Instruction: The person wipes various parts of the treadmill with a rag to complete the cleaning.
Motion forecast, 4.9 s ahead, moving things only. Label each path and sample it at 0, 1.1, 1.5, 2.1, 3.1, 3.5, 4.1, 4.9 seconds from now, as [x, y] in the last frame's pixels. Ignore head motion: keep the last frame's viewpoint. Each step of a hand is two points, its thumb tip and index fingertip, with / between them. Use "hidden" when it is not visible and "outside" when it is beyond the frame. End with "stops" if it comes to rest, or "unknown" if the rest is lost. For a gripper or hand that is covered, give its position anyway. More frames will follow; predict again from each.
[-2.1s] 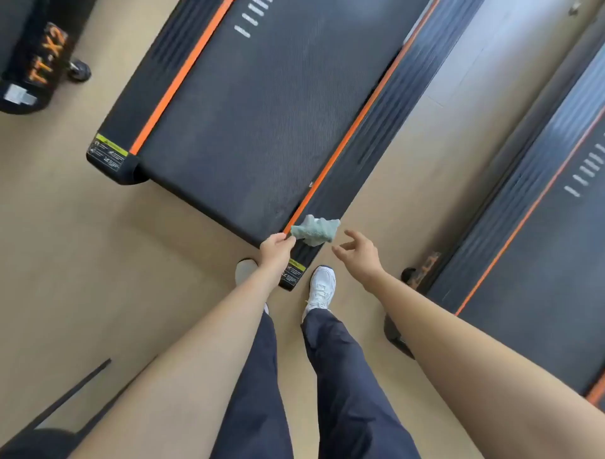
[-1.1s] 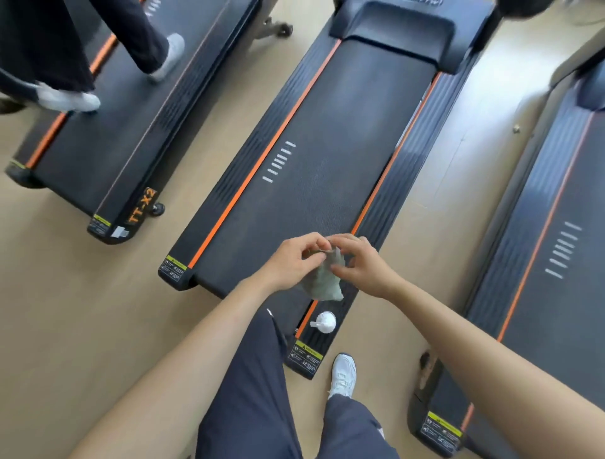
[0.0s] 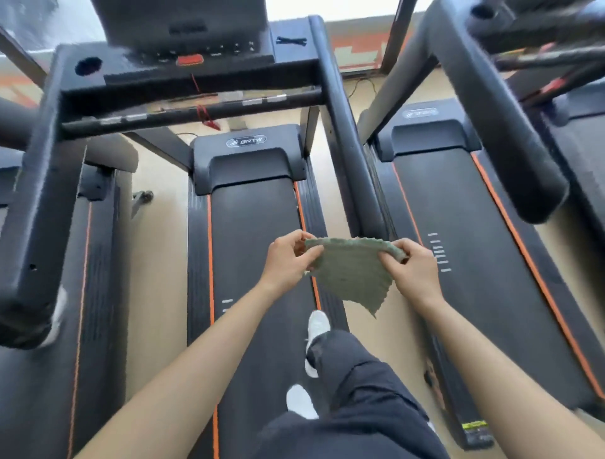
green cleaning cloth: [354, 268] [374, 224] [364, 195] [353, 144] [328, 80] [321, 61] [305, 28] [311, 51]
left hand: [320, 250]/[317, 249] [367, 222]/[381, 213] [351, 190]/[369, 179] [344, 143]/[357, 134] [317, 83]/[332, 67] [315, 51]/[322, 42] [298, 23]/[299, 11] [304, 63]/[311, 47]
right hand: [384, 254]/[385, 257] [366, 246]/[386, 232] [357, 219]/[383, 210] [345, 166]/[363, 153] [325, 87]/[342, 79] [319, 66]/[334, 57] [307, 33]/[317, 15] [306, 70]/[321, 56]

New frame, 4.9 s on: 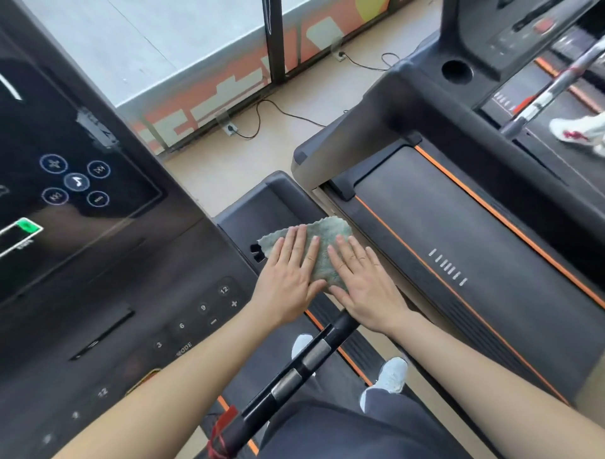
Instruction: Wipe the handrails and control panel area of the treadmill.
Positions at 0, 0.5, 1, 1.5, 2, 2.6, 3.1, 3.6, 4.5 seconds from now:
green cleaning cloth: [317, 248] [289, 224] [277, 222] [285, 250] [269, 238] [274, 201] [301, 240] [365, 274] [484, 402]
left hand: [325, 278]/[310, 238] [293, 225]/[274, 191] [281, 229]/[264, 193] [289, 292]/[279, 258] [271, 259]/[254, 232] [275, 204]/[257, 176] [303, 275]/[294, 237] [355, 286]/[367, 248] [464, 409]/[477, 364]
right hand: [331, 285]/[333, 247] [298, 236]/[300, 201] [281, 238]/[283, 202] [308, 296]/[304, 255] [281, 259]/[271, 231] [279, 205]/[275, 176] [311, 265]/[313, 226] [364, 300]/[387, 260] [485, 431]/[507, 388]

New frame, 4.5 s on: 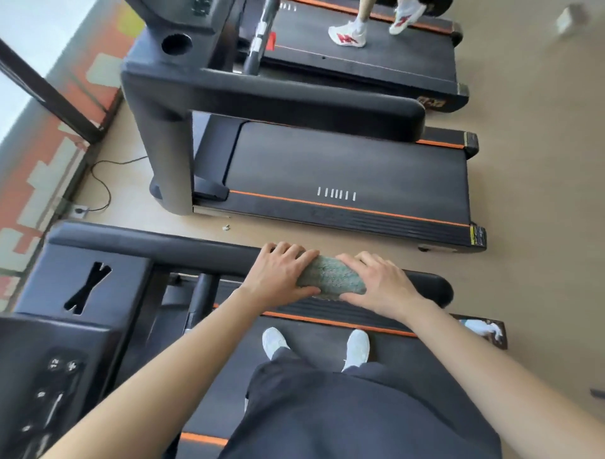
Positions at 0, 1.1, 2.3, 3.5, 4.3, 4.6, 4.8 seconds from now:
green cleaning cloth: [330, 275] [446, 294] [407, 285] [265, 263] [156, 250] [174, 252] [209, 257]
left hand: [318, 292]/[313, 253] [443, 303]/[447, 278] [397, 281]/[387, 268] [250, 257]/[253, 248] [134, 237]/[144, 235] [154, 246]/[161, 240] [192, 252]/[194, 245]
right hand: [340, 294]/[339, 253] [444, 314]/[448, 280] [411, 278]/[408, 271] [264, 257]/[265, 249] [160, 244]/[171, 239] [179, 249]/[189, 242] [213, 252]/[218, 246]

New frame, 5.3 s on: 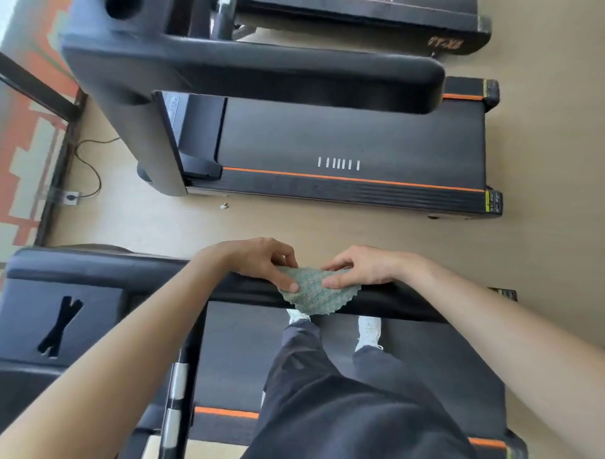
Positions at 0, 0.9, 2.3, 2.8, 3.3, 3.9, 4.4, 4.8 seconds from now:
green cleaning cloth: [314, 289] [459, 303] [275, 292] [256, 291] [383, 304] [452, 315] [387, 310] [331, 310]
left hand: [296, 290]/[294, 274] [459, 311]/[453, 277] [262, 304]/[245, 278] [251, 307]/[225, 281] [383, 316]/[352, 297] [479, 341]/[436, 322] [414, 330]/[373, 317] [349, 321]/[303, 308]
right hand: [324, 285]/[319, 274] [474, 315]/[465, 292] [295, 311]/[281, 266] [286, 313]/[263, 269] [418, 326]/[395, 285] [493, 343]/[468, 312] [429, 323]/[397, 307] [356, 320]/[313, 314]

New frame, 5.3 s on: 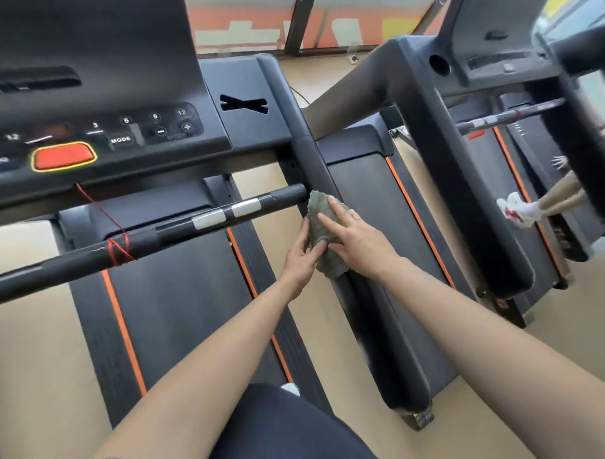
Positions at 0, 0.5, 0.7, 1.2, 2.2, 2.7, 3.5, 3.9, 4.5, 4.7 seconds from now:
green cleaning cloth: [325, 230] [321, 219] [332, 242] [369, 322] [407, 408] [387, 453] [381, 397] [367, 373] [332, 296] [323, 275]
left hand: [325, 244]/[309, 218] [321, 230]/[304, 209] [331, 254]/[313, 231] [369, 340]/[344, 302] [408, 431]/[394, 403] [377, 432]/[374, 431] [375, 373]/[383, 386] [368, 342]/[373, 365] [328, 276]/[343, 294] [319, 256]/[334, 272]
right hand: [327, 243]/[319, 211] [322, 234]/[315, 198] [335, 257]/[328, 220] [376, 344]/[369, 302] [425, 427]/[422, 407] outside/[405, 435] [406, 375]/[412, 352] [402, 373]/[411, 354] [385, 320]/[392, 315] [386, 320]/[393, 318]

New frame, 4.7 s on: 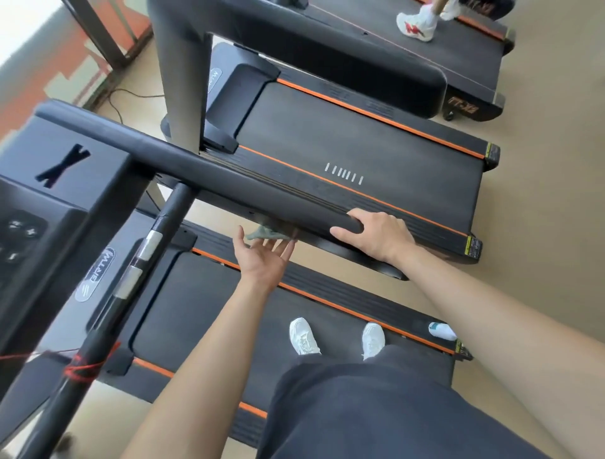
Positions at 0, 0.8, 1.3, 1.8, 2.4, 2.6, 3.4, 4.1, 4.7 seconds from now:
green cleaning cloth: [268, 234] [304, 248] [233, 221] [228, 218] [219, 209] [200, 203] [172, 244] [174, 196] [174, 205]
left hand: [249, 225]/[277, 224] [276, 229]/[308, 237] [208, 213]/[237, 212] [208, 214]/[230, 206] [210, 211]/[219, 206] [190, 201]/[199, 194] [144, 239]/[139, 257] [170, 190]/[166, 183] [177, 191]/[178, 201]
right hand: [332, 226]/[347, 216] [332, 227]/[347, 216] [329, 229]/[332, 205] [270, 217]/[255, 183] [270, 214]/[253, 178] [268, 216]/[253, 182] [206, 233]/[216, 233] [195, 214]/[201, 207] [184, 202]/[184, 202]

